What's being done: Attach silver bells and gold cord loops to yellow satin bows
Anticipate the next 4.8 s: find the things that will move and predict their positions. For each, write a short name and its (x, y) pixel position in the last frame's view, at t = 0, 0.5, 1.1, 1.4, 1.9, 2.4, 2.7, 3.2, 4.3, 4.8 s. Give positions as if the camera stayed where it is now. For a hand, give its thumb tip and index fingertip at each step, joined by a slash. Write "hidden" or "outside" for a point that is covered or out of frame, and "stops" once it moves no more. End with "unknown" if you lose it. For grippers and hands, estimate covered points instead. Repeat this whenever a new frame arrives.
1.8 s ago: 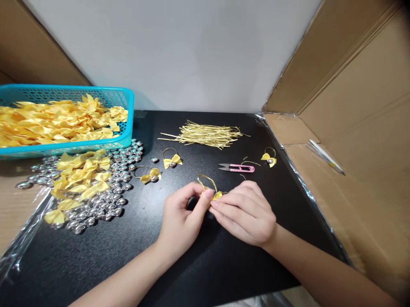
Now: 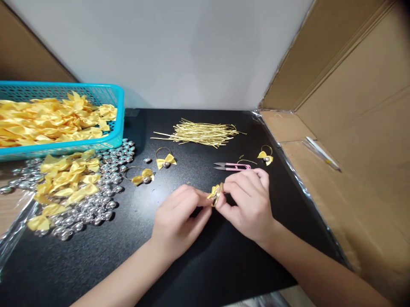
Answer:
yellow satin bow: (215, 194) (213, 193) (209, 196) (210, 203) (214, 201) (212, 195) (214, 195) (219, 188) (215, 188) (221, 183)
silver bell: (217, 199) (217, 198) (212, 200) (213, 205) (215, 205) (209, 200) (209, 199) (217, 192) (215, 192) (222, 188)
long gold cord: hidden (208, 174) (202, 172) (205, 175) (197, 187) (197, 183) (199, 176) (200, 182) hidden (213, 190)
pink thread snips: (233, 166) (232, 166) (233, 187) (234, 202) (225, 192) (235, 188) (234, 185) (243, 177) (235, 178) (241, 170)
left hand: (209, 203)/(211, 211) (208, 202)/(209, 201) (209, 198)/(203, 201) (211, 200)/(204, 205) (211, 199)/(210, 185) (207, 202)/(205, 203) (210, 192)/(209, 200) (194, 177)/(196, 182) (207, 191)/(210, 195) (209, 192)/(212, 202)
right hand: (224, 188)/(223, 195) (229, 168)/(233, 167) (229, 194)/(236, 190) (236, 222)/(220, 203) (213, 201)/(217, 197) (214, 193)/(215, 199) (213, 195)/(218, 201) (223, 185)/(229, 197) (220, 184)/(224, 192) (226, 178)/(230, 182)

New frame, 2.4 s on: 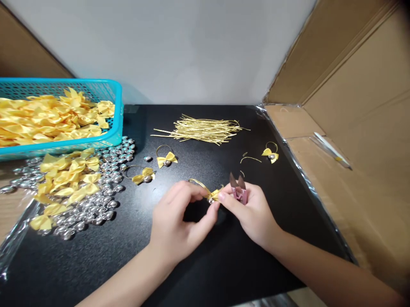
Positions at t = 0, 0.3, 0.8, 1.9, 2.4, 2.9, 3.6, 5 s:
yellow satin bow: (215, 195) (217, 195) (222, 187) (217, 188) (224, 183) (237, 168) (226, 177) (215, 196)
silver bell: (211, 200) (212, 199) (220, 192) (217, 192) (226, 188) (238, 173) (227, 181) (217, 201)
long gold cord: (199, 183) (201, 176) (202, 183) hidden (216, 190) (205, 173) (198, 178) (191, 181)
pink thread snips: (239, 189) (239, 186) (248, 177) (239, 178) (246, 170) (264, 158) (247, 159) (259, 170)
left hand: (209, 203)/(207, 204) (213, 192)/(211, 201) (195, 177)/(197, 181) (209, 191)/(213, 195) (211, 193)/(214, 202) (197, 180)/(197, 182) (200, 181)/(204, 163) (215, 195)/(214, 203)
right hand: (217, 194)/(218, 200) (216, 195)/(220, 201) (226, 184)/(233, 197) (223, 184)/(227, 192) (230, 178)/(234, 182) (245, 166)/(250, 170) (232, 171)/(238, 175) (241, 173)/(237, 179)

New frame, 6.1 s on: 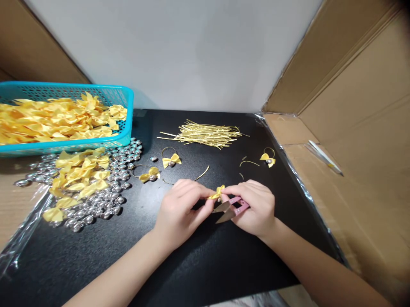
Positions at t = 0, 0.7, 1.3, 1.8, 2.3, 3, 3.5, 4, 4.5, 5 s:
yellow satin bow: (217, 194) (218, 192) (214, 193) (214, 193) (216, 192) (210, 188) (212, 189) (212, 188) (213, 192) (214, 189)
silver bell: (219, 200) (218, 199) (216, 198) hidden hidden (211, 192) (214, 193) (214, 193) (215, 198) (215, 195)
pink thread snips: (232, 209) (229, 199) (229, 210) (229, 208) (223, 208) (240, 163) (229, 171) stops
left hand: (213, 197)/(216, 202) (212, 198)/(213, 203) (209, 195)/(211, 201) (210, 194)/(213, 198) (214, 196)/(214, 203) (208, 187)/(206, 194) (211, 190)/(209, 191) (208, 192)/(210, 195) (212, 196)/(215, 199) (210, 191)/(211, 196)
right hand: (228, 197)/(222, 198) (232, 188)/(230, 193) (225, 194)/(221, 193) (222, 193)/(219, 193) (222, 193)/(224, 200) (240, 167)/(240, 165) (235, 174)/(228, 170) (222, 188)/(224, 192) (220, 191)/(218, 195) (226, 187)/(224, 192)

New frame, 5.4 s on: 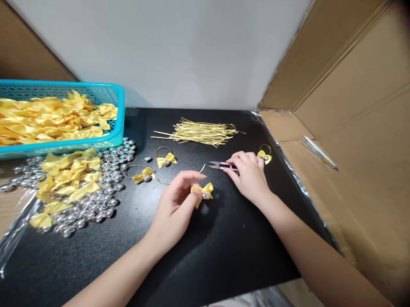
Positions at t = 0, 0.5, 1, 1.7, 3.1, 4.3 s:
yellow satin bow: (203, 191) (209, 199) (208, 203) (211, 204) (211, 191) (214, 209)
silver bell: (206, 195) (207, 204) (208, 208) (209, 210) (210, 197) hidden
pink thread snips: (225, 166) (235, 178) (229, 195) (227, 198) (233, 163) (233, 163)
left hand: (201, 189)/(205, 182) (202, 194)/(218, 195) (200, 201)/(221, 196) (203, 202)/(222, 198) (201, 195)/(203, 196) (208, 204)/(213, 208)
right hand: (224, 167)/(227, 166) (240, 171)/(236, 190) (229, 195)/(236, 199) (226, 197)/(233, 205) (216, 190)/(214, 172) (219, 201)/(218, 208)

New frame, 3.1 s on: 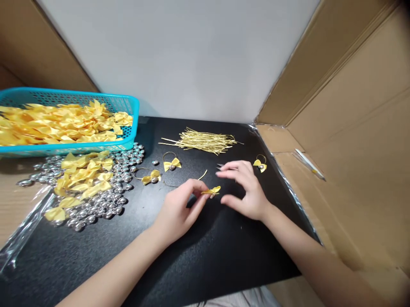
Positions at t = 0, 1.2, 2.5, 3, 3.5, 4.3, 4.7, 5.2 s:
yellow satin bow: (213, 191) (215, 207) (208, 192) (208, 192) (208, 191) (215, 202) (213, 197) (210, 194)
silver bell: (212, 196) hidden (209, 195) (209, 195) (210, 195) (216, 205) (216, 200) (214, 197)
short gold twist tie: hidden (216, 209) (212, 201) (215, 193) (237, 180) (224, 174) stops
left hand: (203, 195)/(206, 195) (209, 203)/(215, 206) (211, 191)/(202, 197) (210, 195)/(203, 199) (208, 194)/(201, 198) (212, 206)/(208, 210) (214, 197)/(205, 202) (211, 194)/(208, 192)
right hand: (217, 191)/(215, 175) (219, 200)/(218, 206) (212, 198)/(218, 214) (210, 199)/(210, 194) (235, 171)/(235, 182) (219, 186)/(221, 194) (223, 194)/(221, 194) (214, 199)/(216, 198)

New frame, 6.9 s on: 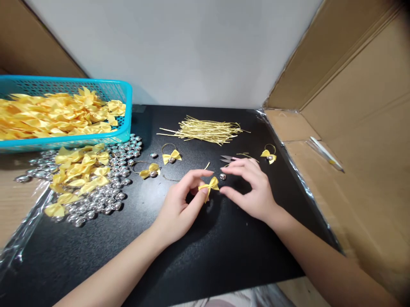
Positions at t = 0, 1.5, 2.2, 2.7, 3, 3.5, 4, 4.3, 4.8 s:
yellow satin bow: (209, 186) (218, 191) (216, 190) (218, 189) (216, 188) (219, 190) (212, 190) (208, 188) (214, 192)
pink thread snips: (234, 159) (234, 159) (234, 159) (234, 159) (234, 159) (234, 159) (239, 160) (240, 159) (250, 179)
left hand: (208, 188)/(213, 177) (219, 197)/(217, 195) (212, 196)/(218, 187) (218, 195)/(221, 186) (216, 192)/(218, 186) (217, 193)/(220, 185) (214, 195)/(218, 180) (214, 193)/(206, 188) (218, 194)/(223, 188)
right hand: (219, 187)/(220, 174) (222, 186)/(224, 191) (218, 190)/(221, 200) (221, 192)/(221, 197) (224, 191)/(223, 197) (226, 192)/(227, 198) (240, 161)/(244, 153) (239, 160)/(243, 160) (251, 184)/(246, 175)

